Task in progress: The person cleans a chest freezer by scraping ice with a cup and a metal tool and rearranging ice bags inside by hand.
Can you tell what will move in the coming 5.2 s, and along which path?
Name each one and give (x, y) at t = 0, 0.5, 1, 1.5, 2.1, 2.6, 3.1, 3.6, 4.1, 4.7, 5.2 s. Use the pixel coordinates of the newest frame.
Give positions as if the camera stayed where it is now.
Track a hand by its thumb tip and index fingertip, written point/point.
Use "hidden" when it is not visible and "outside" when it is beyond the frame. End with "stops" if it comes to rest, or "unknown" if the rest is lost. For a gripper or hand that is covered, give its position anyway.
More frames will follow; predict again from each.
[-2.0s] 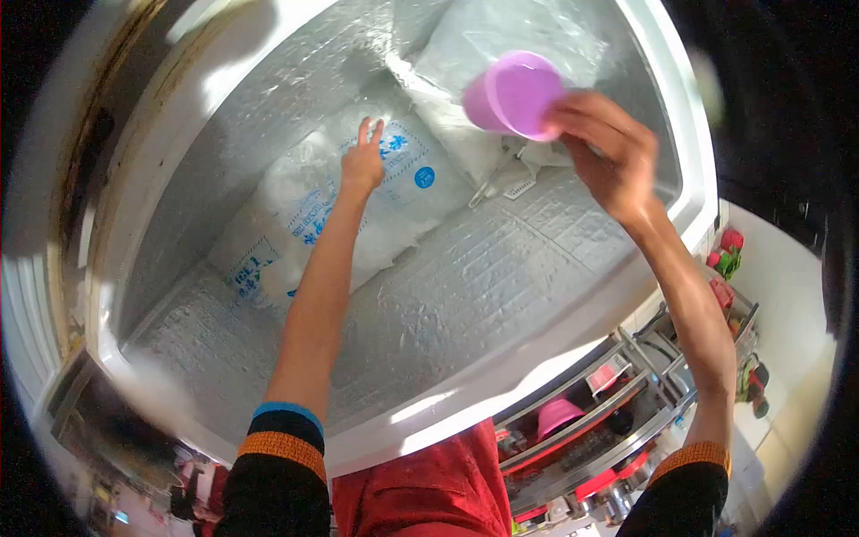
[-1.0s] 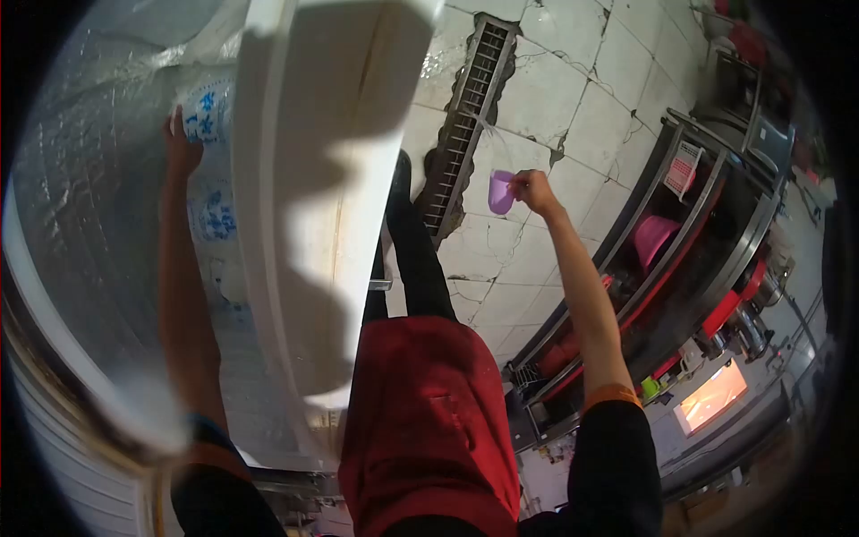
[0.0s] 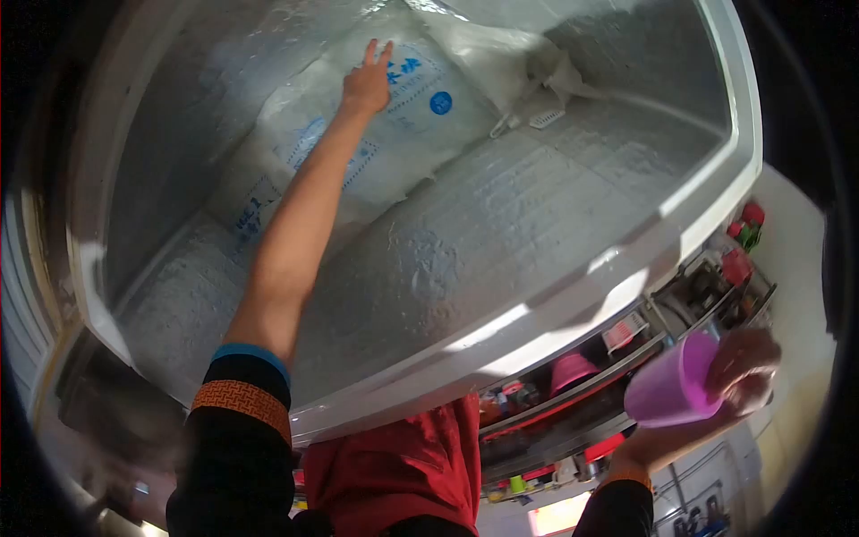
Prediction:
purple plastic cup: (674, 384) (406, 18) (396, 25) (387, 17) outside (710, 337) (532, 295) (503, 350) (697, 265) (395, 23) (394, 24)
left hand: (377, 90)/(389, 45) (380, 87)/(386, 46) (380, 85)/(383, 43) (384, 89)/(384, 43) (383, 89)/(390, 42) (375, 83)/(393, 40) (362, 76)/(382, 37) (368, 79)/(388, 39) (381, 90)/(389, 41) stops
right hand: (730, 363)/(730, 362) (412, 11)/(407, 9) (389, 8)/(386, 10) (404, 10)/(394, 10) (610, 19)/outside (714, 367)/(722, 365) (543, 291)/(542, 289) (514, 334)/(513, 338) (751, 269)/(749, 284) (394, 15)/(384, 12) (385, 2)/(390, 5)

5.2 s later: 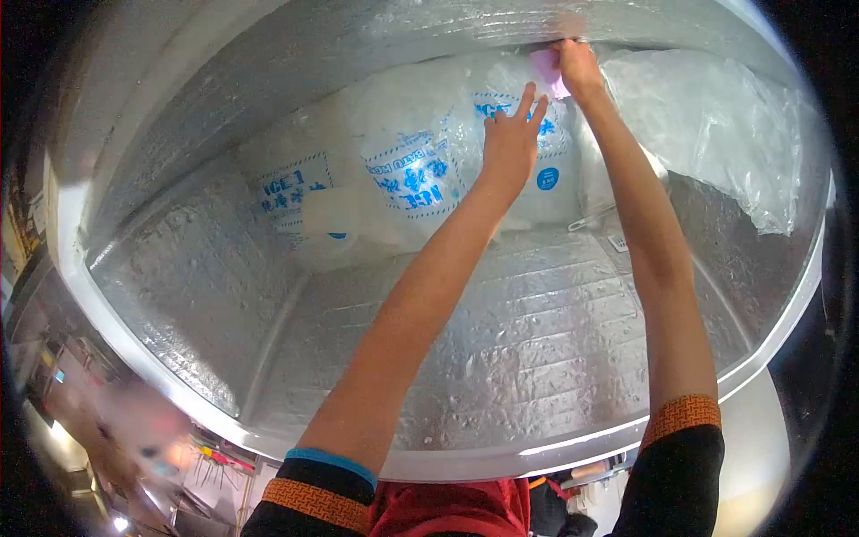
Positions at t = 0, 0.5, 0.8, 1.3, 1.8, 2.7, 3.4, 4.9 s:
purple plastic cup: (549, 71) (561, 67) (651, 118) (718, 483) (587, 384) (558, 450) (576, 174) (559, 63)
left hand: (518, 140)/(543, 97) (516, 135)/(546, 99) (514, 136)/(549, 98) (520, 141)/(545, 99) (495, 110)/(532, 76) (515, 137)/(549, 95) stops
right hand: (556, 46)/(555, 49) (577, 78)/(572, 76) (671, 150)/(670, 140) (699, 509)/(711, 509) (590, 395)/(593, 390) (577, 439)/(577, 439) (583, 163)/(590, 163) (567, 77)/(566, 73)

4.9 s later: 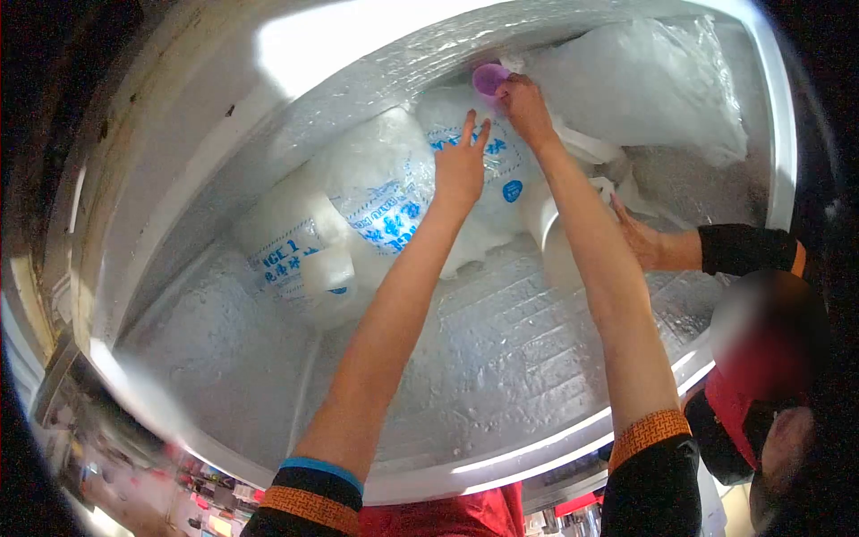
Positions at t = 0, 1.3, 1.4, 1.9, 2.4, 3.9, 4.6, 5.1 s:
purple plastic cup: (490, 83) (568, 279) (572, 273) (522, 139) (478, 90) (592, 201) (570, 287) (499, 94)
right hand: (501, 94)/(499, 90) (583, 255)/(582, 264) (586, 250)/(587, 261) (513, 114)/(518, 108) (477, 88)/(482, 80) (625, 228)/(623, 221) (578, 259)/(587, 268) (500, 92)/(499, 86)

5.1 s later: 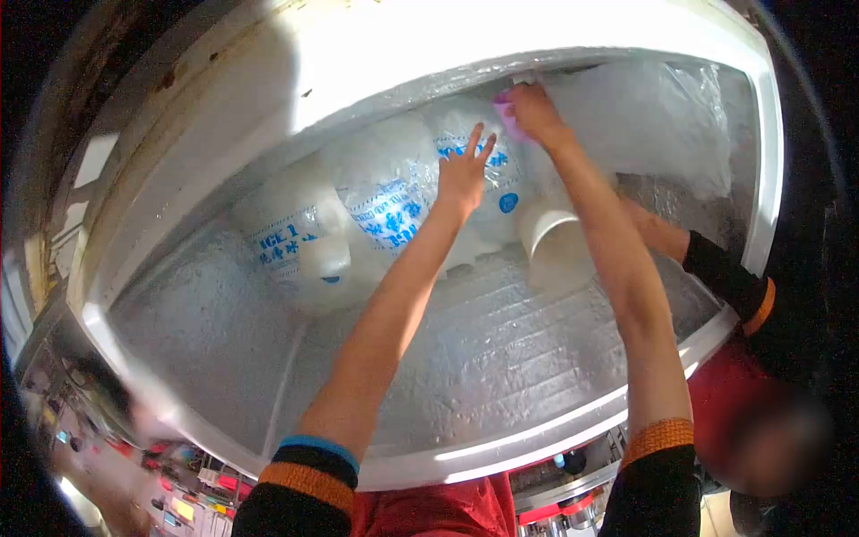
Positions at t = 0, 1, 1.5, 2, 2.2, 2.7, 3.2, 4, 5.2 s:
purple plastic cup: (509, 111) (501, 100) (498, 95) (563, 174) (566, 252) (554, 276) (528, 150) hidden (563, 182)
left hand: (466, 179)/(493, 137) (473, 179)/(494, 135) (476, 173)/(494, 135) (470, 171)/(495, 137) (465, 176)/(495, 136) (467, 177)/(493, 140) (425, 205)/(434, 178) (425, 216)/(402, 171) (436, 223)/(432, 193)
right hand: (510, 110)/(510, 103) (488, 100)/(495, 98) (506, 109)/(503, 106) (588, 208)/(590, 202) (594, 268)/(598, 261) (564, 251)/(568, 258) (530, 135)/(532, 137) (488, 102)/(493, 96) (594, 210)/(595, 201)

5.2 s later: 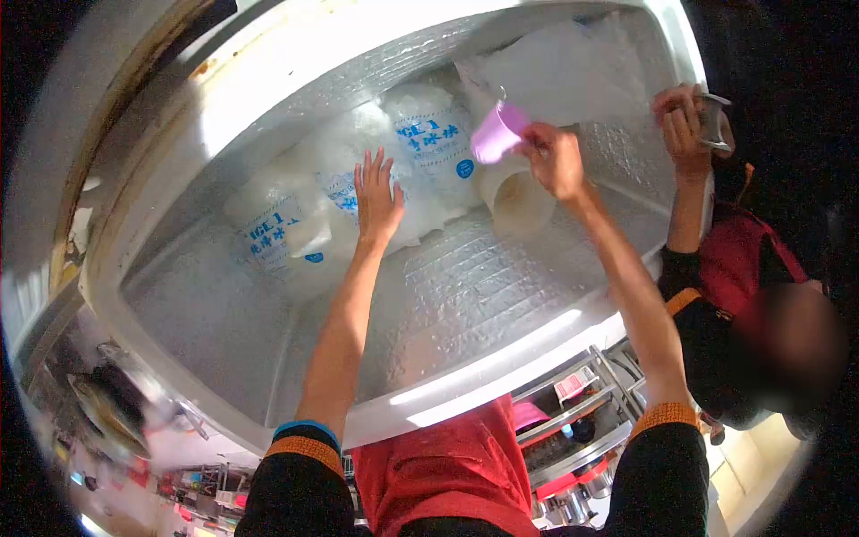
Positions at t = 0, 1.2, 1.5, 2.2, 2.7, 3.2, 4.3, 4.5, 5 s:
purple plastic cup: (498, 133) (308, 207) (286, 203) (300, 187) stops
left hand: (398, 185)/(391, 160) (322, 212)/(294, 185) (293, 201)/(265, 187) (336, 186)/(329, 169) (392, 141)/(390, 124) (435, 119)/(419, 82) (435, 113)/(423, 90) (440, 114)/(423, 95) (405, 129)/(392, 102)
right hand: (523, 145)/(522, 138) (388, 124)/(391, 116) (378, 128)/(382, 122) (397, 88)/(406, 72) (397, 88)/(407, 70) (413, 90)/(425, 84) (427, 90)/(435, 90) stops

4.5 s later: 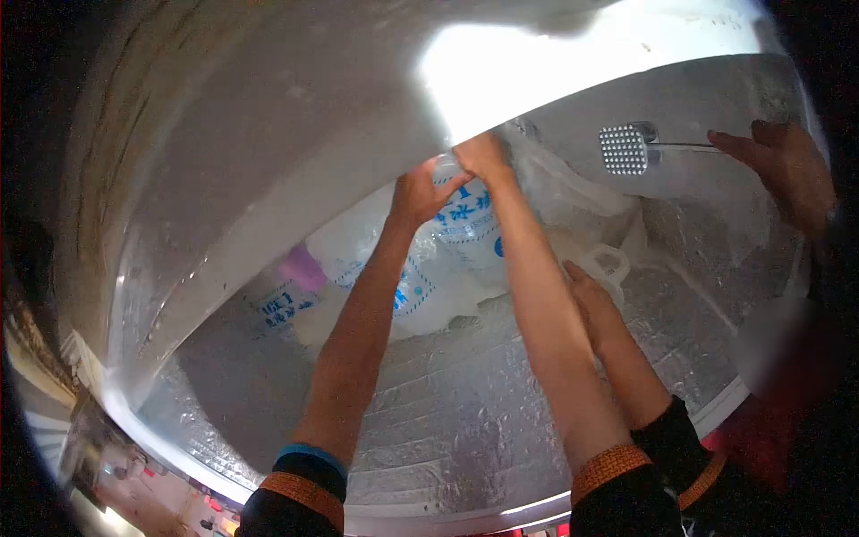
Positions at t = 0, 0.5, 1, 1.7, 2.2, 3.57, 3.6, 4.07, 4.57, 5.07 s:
metal meat mallet: (654, 148) (654, 148) (654, 148) (593, 189) (424, 343) (409, 214) (414, 210) (487, 172) (486, 186) (413, 217)
left hand: (468, 182)/(444, 155) (422, 202)/(402, 166) (379, 250)/(372, 213) (408, 321)/(404, 287) (405, 276)/(414, 262) (363, 298)/(366, 297) (364, 299)/(367, 299) (358, 299)/(360, 298) (362, 304)/(360, 305) (363, 310)/(364, 309)
right hand: (449, 131)/(457, 135) (448, 132)/(460, 139) (456, 165)/(462, 161) (666, 186)/(635, 171) (433, 429)/(428, 361) (418, 237)/(426, 249) (413, 232)/(426, 246) (431, 214)/(426, 227) (426, 213)/(419, 233) (418, 219)/(399, 245)

